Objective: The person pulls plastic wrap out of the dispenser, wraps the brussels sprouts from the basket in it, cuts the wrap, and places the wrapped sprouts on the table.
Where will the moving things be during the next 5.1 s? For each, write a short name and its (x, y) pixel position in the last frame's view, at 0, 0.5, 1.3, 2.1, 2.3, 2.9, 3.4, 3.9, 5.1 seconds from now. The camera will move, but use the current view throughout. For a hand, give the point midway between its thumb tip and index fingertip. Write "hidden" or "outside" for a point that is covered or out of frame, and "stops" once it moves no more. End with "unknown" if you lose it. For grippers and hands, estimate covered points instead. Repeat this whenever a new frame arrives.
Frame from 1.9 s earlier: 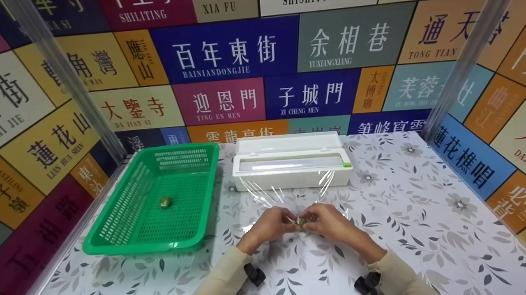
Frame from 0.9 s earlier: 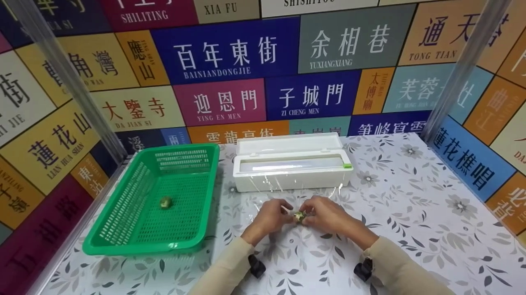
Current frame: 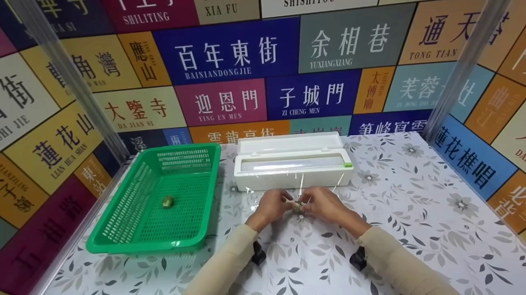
brussels sprout: (297, 206) (297, 203) (295, 196) stops
sheet of clear plastic wrap: (294, 189) (297, 188) (293, 185) (295, 185) (296, 186) (306, 197) stops
left hand: (299, 199) (300, 198) (296, 194) (297, 187) (298, 189) (298, 182) (315, 167) (340, 157) (349, 161)
right hand: (305, 203) (307, 199) (304, 196) (303, 193) (303, 193) (321, 176) (349, 159) stops

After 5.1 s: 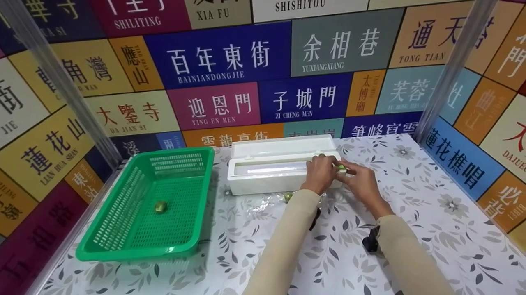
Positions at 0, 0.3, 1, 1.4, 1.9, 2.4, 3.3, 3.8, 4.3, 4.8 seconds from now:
green slide cutter: (339, 167) (339, 168) (336, 168) (329, 168) (315, 169) (315, 168) hidden hidden hidden hidden
left hand: (342, 163) (340, 164) (336, 164) (329, 165) (316, 165) (324, 163) (288, 165) (255, 167) (248, 169) (248, 170)

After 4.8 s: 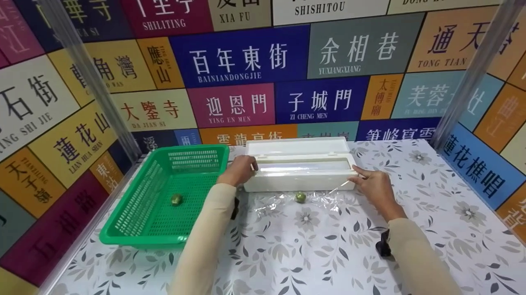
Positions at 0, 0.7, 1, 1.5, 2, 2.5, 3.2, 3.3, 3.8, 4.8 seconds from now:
sheet of clear plastic wrap: (300, 198) (300, 198) (300, 198) (300, 198) (300, 198) (300, 198) (302, 188) (302, 188) (305, 189) (306, 190)
left hand: (262, 168) (257, 169) (253, 170) (256, 168) (261, 165) (257, 180) (257, 179) (258, 179) (259, 186) (256, 187)
right hand: (356, 168) (355, 169) (355, 169) (356, 168) (356, 169) (363, 176) (348, 175) (347, 174) (349, 181) (357, 186)

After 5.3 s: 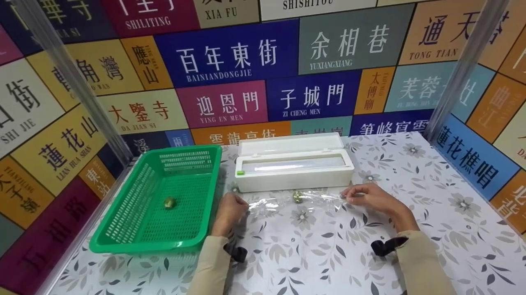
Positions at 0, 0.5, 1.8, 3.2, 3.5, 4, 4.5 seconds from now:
brussels sprout: (298, 197) (298, 197) (302, 194) (299, 195) (304, 198) (301, 200) (295, 213)
sheet of clear plastic wrap: (296, 199) (297, 196) (301, 194) (299, 197) (302, 198) (296, 199) (295, 213)
left hand: (251, 203) (256, 195) (303, 188) (303, 191) (303, 186) (299, 199) (297, 203)
right hand: (353, 197) (354, 190) (309, 193) (308, 198) (312, 197) (309, 199) (303, 210)

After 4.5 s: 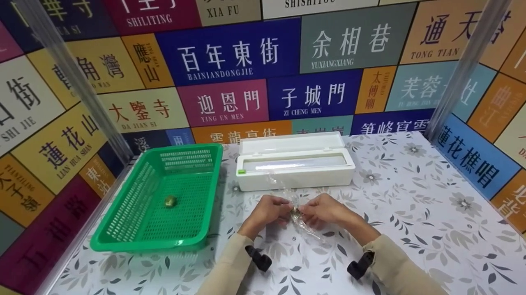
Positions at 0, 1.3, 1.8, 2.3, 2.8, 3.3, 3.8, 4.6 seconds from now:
sheet of clear plastic wrap: (297, 212) (297, 216) (296, 213) (297, 212) (290, 204) (291, 204) (292, 202) (289, 206)

